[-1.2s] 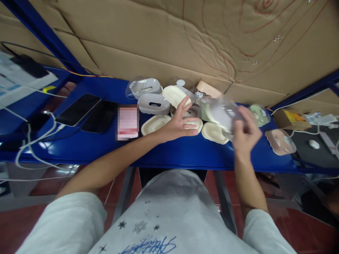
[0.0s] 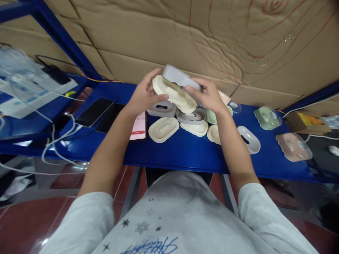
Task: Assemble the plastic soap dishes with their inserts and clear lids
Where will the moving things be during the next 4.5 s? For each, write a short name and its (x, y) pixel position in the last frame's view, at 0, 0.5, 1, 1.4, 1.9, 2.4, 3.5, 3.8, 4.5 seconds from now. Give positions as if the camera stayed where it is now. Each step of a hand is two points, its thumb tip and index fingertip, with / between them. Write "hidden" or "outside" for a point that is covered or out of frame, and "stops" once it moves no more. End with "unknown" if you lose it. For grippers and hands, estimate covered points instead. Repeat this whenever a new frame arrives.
lavender slotted soap dish insert: (180, 77) (207, 94) stops
cream soap dish tray: (174, 95) (163, 86) (161, 87) (160, 91) stops
pink slotted soap dish insert: (293, 147) (293, 147) (290, 144) (285, 135) (171, 81) (156, 78) (207, 81) stops
clear plastic lid: (296, 146) (296, 146) (292, 142) (295, 136) (193, 64) (179, 91) stops
green slotted soap dish insert: (268, 119) (268, 119) (268, 119) (268, 119) (268, 119) (268, 119) (268, 119) (265, 118) (242, 106)
left hand: (169, 99)/(163, 71) (162, 95)/(157, 85) (168, 99)/(159, 86) (191, 113)/(188, 94) (167, 87)/(155, 68) (157, 82)/(139, 67) unknown
right hand: (185, 85)/(182, 82) (223, 79)/(224, 69) (280, 146)/(297, 138) (280, 138)/(297, 132) (203, 66)/(197, 62) (182, 85)/(183, 74) (213, 73)/(211, 69) (260, 103)/(264, 96) (263, 117)/(262, 111)

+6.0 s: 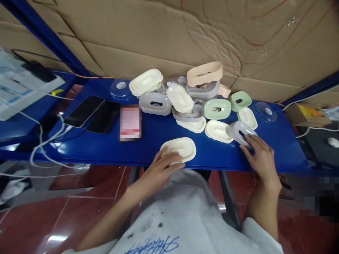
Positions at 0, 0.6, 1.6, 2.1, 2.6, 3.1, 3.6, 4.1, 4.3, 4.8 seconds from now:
clear plastic lid: (174, 86) (174, 86) (169, 87) (173, 89) (176, 147) (177, 147) (241, 154) (264, 145) stops
cream soap dish tray: (179, 150) (177, 160) hidden hidden hidden hidden hidden hidden hidden hidden
lavender slotted soap dish insert: (243, 133) (175, 150) (175, 148) (175, 147) (175, 150) (176, 150) (240, 157) (262, 147) stops
cream soap dish tray: (192, 124) (192, 124) (192, 124) (192, 124) (192, 124) (192, 124) (192, 124) (189, 135) (180, 147) (177, 148)
lavender slotted soap dish insert: (189, 112) (189, 112) (189, 112) (189, 112) (189, 112) (189, 112) (189, 112) (189, 112) (188, 117) (192, 129)
left hand: (169, 165)/(183, 164) (172, 164)/(176, 148) (175, 161)/(178, 148) (175, 160)/(172, 136) (177, 163)/(163, 129) (176, 163)/(171, 134) (179, 158)/(181, 141) (185, 148)/(187, 139) (180, 158)/(179, 155) (172, 160)/(175, 145)
right hand: (241, 145)/(244, 135) (184, 164)/(176, 158) (165, 99)/(168, 82) (170, 104)/(171, 87) (186, 160)/(178, 145) (183, 163)/(175, 147) (239, 167)/(246, 153) (211, 142)/(209, 129) (192, 140)/(188, 127) (209, 127)/(201, 124)

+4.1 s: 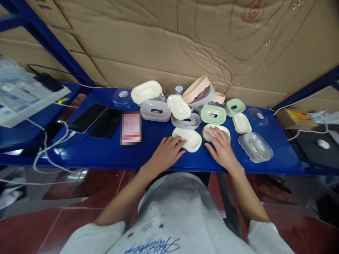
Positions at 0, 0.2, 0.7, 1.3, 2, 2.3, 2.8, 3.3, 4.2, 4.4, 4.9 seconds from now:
cream soap dish tray: (187, 139) (178, 150) (175, 151) (177, 156) (174, 163) hidden hidden hidden hidden hidden hidden
lavender slotted soap dish insert: (186, 121) (186, 122) (189, 133) (188, 143) (176, 152) (184, 149) (289, 148) (187, 150) (183, 150) (183, 152) (183, 153)
left hand: (183, 151)/(185, 143) (178, 161)/(177, 158) (171, 162)/(174, 148) (172, 163)/(171, 141) (172, 164)/(169, 150) (172, 163)/(169, 143) (174, 159)/(175, 148) (179, 162)/(184, 152) (177, 162)/(176, 138) (179, 163)/(178, 140) (178, 163)/(179, 146)
right hand: (208, 145)/(205, 132) (189, 143)/(186, 131) (204, 130)/(198, 128) (192, 134)/(189, 133) (177, 167)/(171, 154) (188, 164)/(180, 154) (278, 159)/(289, 150) (198, 144)/(195, 130) (201, 161)/(201, 146) (196, 164)/(190, 151) (193, 168)/(187, 154)

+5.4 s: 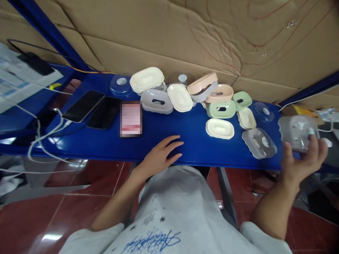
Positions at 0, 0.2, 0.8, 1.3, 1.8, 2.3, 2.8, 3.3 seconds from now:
lavender slotted soap dish insert: (297, 135) (281, 143) (284, 144) stops
clear plastic lid: (300, 133) (282, 141) (285, 142) stops
cream soap dish tray: (220, 128) (220, 128) (199, 136) (188, 143) (184, 146) (186, 153) hidden hidden
green slotted soap dish insert: (222, 109) (222, 109) (222, 109) (217, 119) (197, 135) (186, 141) (187, 142) (188, 143)
left hand: (180, 154)/(184, 144) (180, 154)/(184, 146) (181, 155)/(186, 141) (180, 154)/(183, 143) (180, 154)/(181, 133) (181, 155)/(183, 141) (181, 156)/(185, 143) (181, 155)/(185, 144)
right hand: (274, 145)/(306, 136) (275, 147)/(293, 140) (201, 147)/(195, 135) (221, 126)/(214, 123) (202, 147)/(195, 139) (191, 153)/(184, 147) (197, 150)/(189, 144) (228, 100)/(223, 97)

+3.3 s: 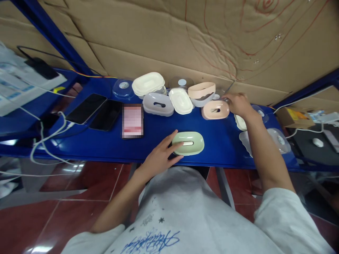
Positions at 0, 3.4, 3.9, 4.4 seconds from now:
cream soap dish tray: (240, 123) (241, 118) (220, 125) (209, 130)
green slotted soap dish insert: (188, 143) (289, 134) stops
clear plastic lid: (221, 97) (289, 131) stops
right hand: (225, 102)/(220, 100) (238, 122)/(242, 118) (218, 127)/(213, 122) (210, 126)/(209, 119)

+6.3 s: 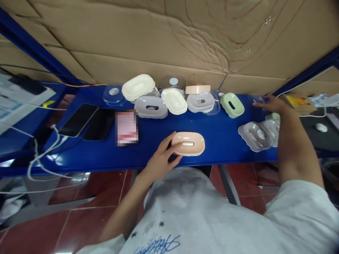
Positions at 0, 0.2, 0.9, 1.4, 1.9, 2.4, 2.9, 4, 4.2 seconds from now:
lavender slotted soap dish insert: (201, 102) (201, 102) (201, 102) (201, 102) (201, 102) (201, 102) (201, 102) (208, 103) (206, 134)
clear plastic lid: (255, 105) (254, 105) (188, 146) (192, 146) (189, 145) (221, 121) (244, 99) (249, 103) (249, 103)
pink slotted soap dish insert: (188, 144) (188, 144) (186, 148) (190, 146) (188, 146) (219, 123) (243, 101) (247, 105) (247, 105)
cream soap dish tray: (174, 101) (174, 101) (174, 101) (174, 101) (174, 101) (174, 101) (174, 101) (196, 147) (192, 148)
left hand: (180, 156)/(184, 145) (180, 155)/(182, 141) (183, 159)/(181, 138) (183, 157)/(181, 135) (183, 157)/(182, 137) (182, 156)/(181, 136) (182, 155)/(185, 146) (192, 161)/(199, 158) (182, 158)/(189, 157)

